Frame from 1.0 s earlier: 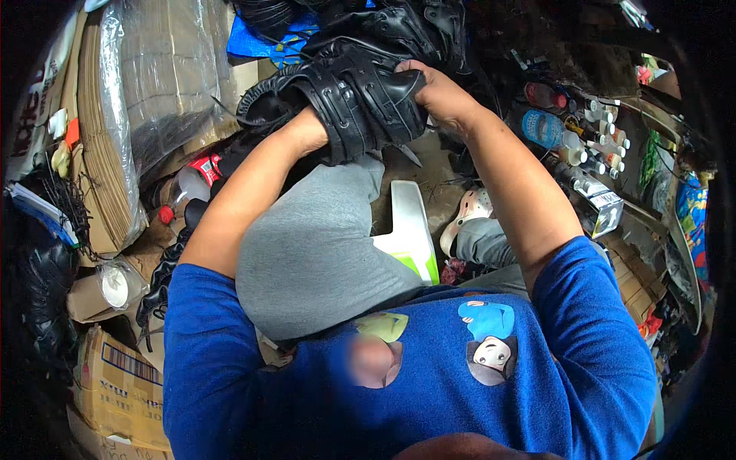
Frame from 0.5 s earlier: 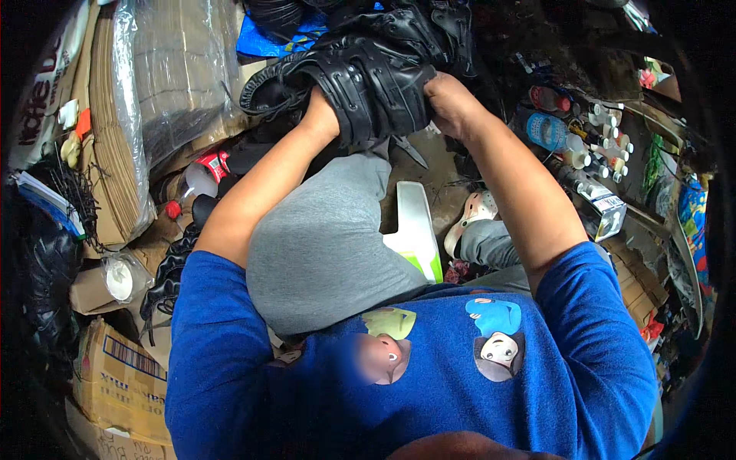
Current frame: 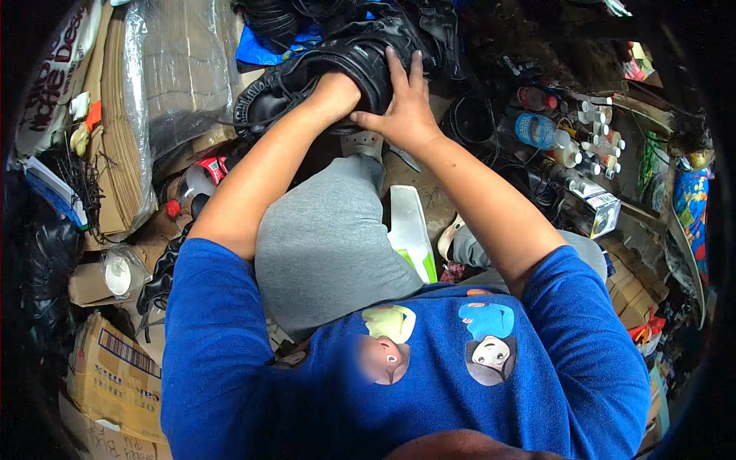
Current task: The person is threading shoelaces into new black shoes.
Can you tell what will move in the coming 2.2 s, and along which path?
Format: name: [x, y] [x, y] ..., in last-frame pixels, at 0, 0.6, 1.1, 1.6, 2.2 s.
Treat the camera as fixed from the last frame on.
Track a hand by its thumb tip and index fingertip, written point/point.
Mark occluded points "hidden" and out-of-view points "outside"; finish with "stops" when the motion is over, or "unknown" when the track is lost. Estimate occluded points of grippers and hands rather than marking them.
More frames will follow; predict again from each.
bundle of black shoe uppers: [333, 67] [303, 67] [292, 97] [298, 135] [312, 144]
metal scissors: [403, 156] [403, 156] [403, 156] [382, 156] [399, 167]
left hand: [377, 71]/[378, 46] [349, 89]/[357, 82] [349, 100]/[347, 81] [383, 174]/[371, 172] [393, 198]/[380, 197]
right hand: [358, 118]/[390, 50] [371, 73]/[385, 38] [359, 95]/[365, 63] [350, 151]/[341, 115] [353, 141]/[387, 122]

